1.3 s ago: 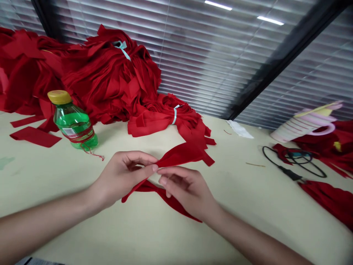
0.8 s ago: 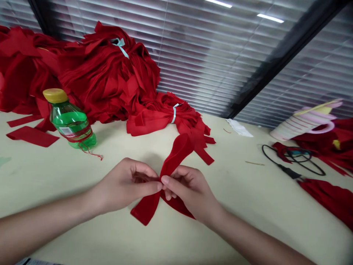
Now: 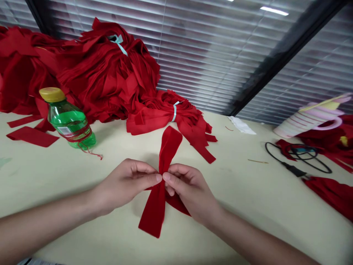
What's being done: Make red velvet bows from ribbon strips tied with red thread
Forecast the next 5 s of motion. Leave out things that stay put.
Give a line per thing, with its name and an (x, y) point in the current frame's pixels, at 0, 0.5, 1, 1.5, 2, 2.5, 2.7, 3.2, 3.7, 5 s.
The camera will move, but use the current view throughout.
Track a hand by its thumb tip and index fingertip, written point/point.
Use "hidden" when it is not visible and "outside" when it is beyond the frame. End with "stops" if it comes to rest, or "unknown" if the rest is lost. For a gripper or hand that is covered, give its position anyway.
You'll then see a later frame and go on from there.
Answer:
red velvet ribbon bow loop: (163, 177) (162, 182) (161, 172) (163, 182) (164, 184) (163, 187) (164, 183) (161, 188) (161, 183) (162, 175)
left hand: (166, 177)/(165, 187) (161, 183)/(150, 199) (161, 171)/(161, 184) (164, 186)/(166, 195) (163, 182)/(158, 203) (161, 186)/(148, 210) (163, 181)/(157, 198) (162, 191)/(158, 200) (163, 184)/(166, 196) (164, 175)/(171, 172)
right hand: (163, 174)/(167, 184) (162, 178)/(168, 186) (165, 170)/(164, 171) (167, 183)/(168, 187) (167, 186)/(170, 193) (166, 188)/(170, 191) (166, 182)/(170, 185) (161, 182)/(161, 188) (162, 179)/(162, 179) (166, 174)/(168, 177)

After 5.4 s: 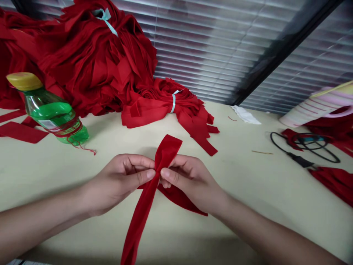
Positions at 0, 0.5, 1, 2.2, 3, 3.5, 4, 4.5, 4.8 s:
left hand: (159, 174)/(170, 170) (157, 173)/(161, 174) (158, 176)/(159, 178) (148, 179)/(154, 178) (157, 174)/(159, 177) (153, 175)/(160, 178) (150, 178)/(152, 186) (157, 173)/(160, 179) (152, 175)/(158, 176)
right hand: (160, 172)/(160, 177) (159, 174)/(159, 170) (158, 182)/(159, 170) (155, 185)/(154, 178) (155, 186)/(157, 178) (164, 168)/(166, 169) (158, 177)/(160, 181) (159, 173)/(160, 176) (158, 173)/(158, 174)

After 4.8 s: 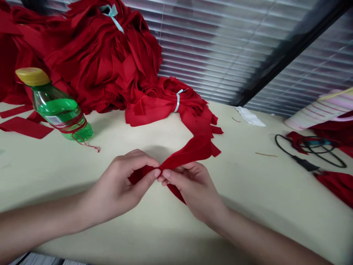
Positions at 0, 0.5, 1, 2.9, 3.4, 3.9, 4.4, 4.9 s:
red velvet ribbon bow loop: (161, 169) (161, 171) (164, 170) (164, 168) (164, 168) (164, 168) (159, 165) (148, 177)
red velvet ribbon bow loop: (170, 188) (170, 188) (170, 188) (170, 188) (170, 188) (170, 188) (170, 188) (146, 180)
left hand: (156, 173)/(163, 175) (159, 173)/(162, 178) (164, 174)/(165, 176) unknown
right hand: (163, 172)/(163, 173) (163, 175)/(165, 183) (168, 168)/(170, 173) (205, 183)/(194, 168) (192, 196)/(177, 184) (230, 179)/(218, 165) (167, 168)/(161, 167) (155, 185)/(152, 182)

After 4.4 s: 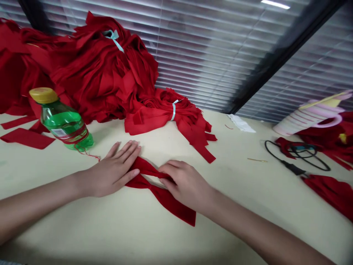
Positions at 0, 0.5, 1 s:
red velvet ribbon bow loop: (157, 173) (146, 184) (152, 185)
left hand: (135, 169)/(142, 147) (130, 188)/(143, 174) (132, 186)/(145, 175)
right hand: (164, 176)/(159, 175) (153, 192)/(150, 189) (155, 192)/(156, 187)

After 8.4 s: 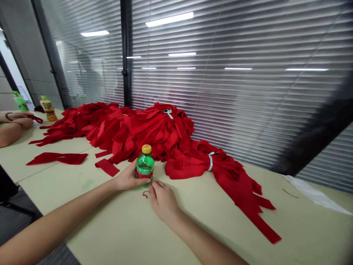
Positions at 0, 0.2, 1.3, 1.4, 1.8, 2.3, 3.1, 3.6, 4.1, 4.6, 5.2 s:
green bottle with yellow cap: (145, 166) (145, 163) (128, 151) (128, 150) (127, 151) (130, 153) stops
red thread: (146, 194) (148, 193) (152, 179) (153, 179) (162, 185) (164, 186) (145, 188) stops
left hand: (149, 180)/(147, 165) (148, 176)/(144, 161) (136, 158)/(127, 152) (136, 159)/(128, 152) (137, 159)/(130, 154) (127, 159)/(116, 139) (178, 215)/(176, 225) (180, 226)/(175, 233) (175, 224)/(169, 231) (176, 214)/(172, 222) (178, 218)/(174, 224)
right hand: (152, 186)/(149, 191) (152, 185)/(153, 193) (169, 180)/(172, 187) (174, 186)/(177, 195) (207, 214)/(213, 228) (207, 213)/(212, 228) (197, 223)/(196, 205) (186, 227)/(182, 229) (189, 235)/(188, 235) (200, 219)/(197, 220) (186, 226)/(184, 220)

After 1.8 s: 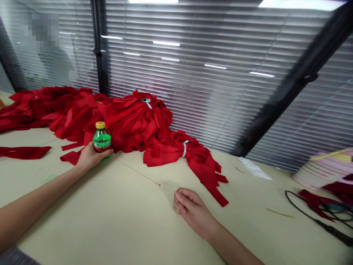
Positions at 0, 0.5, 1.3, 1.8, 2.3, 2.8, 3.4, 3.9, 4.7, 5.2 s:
red thread: (138, 172) (139, 173) (119, 177) (120, 179) (120, 178) (120, 177) (121, 177) (121, 177) (119, 176) (117, 173)
left hand: (114, 150)/(105, 145) (100, 149)/(86, 128) (151, 197)/(149, 206) (153, 206)/(148, 213) (148, 206)/(143, 213) (149, 197)/(146, 205) (150, 200)/(147, 206) (151, 200)/(149, 206) (147, 198)/(142, 205) (146, 190)/(142, 196)
right hand: (176, 193)/(180, 204) (176, 192)/(179, 204) (167, 202)/(168, 187) (158, 207)/(154, 209) (160, 213)/(159, 213) (170, 198)/(167, 199) (158, 206)/(156, 201) (161, 207)/(159, 207) (161, 210)/(162, 210) (163, 206)/(163, 209)

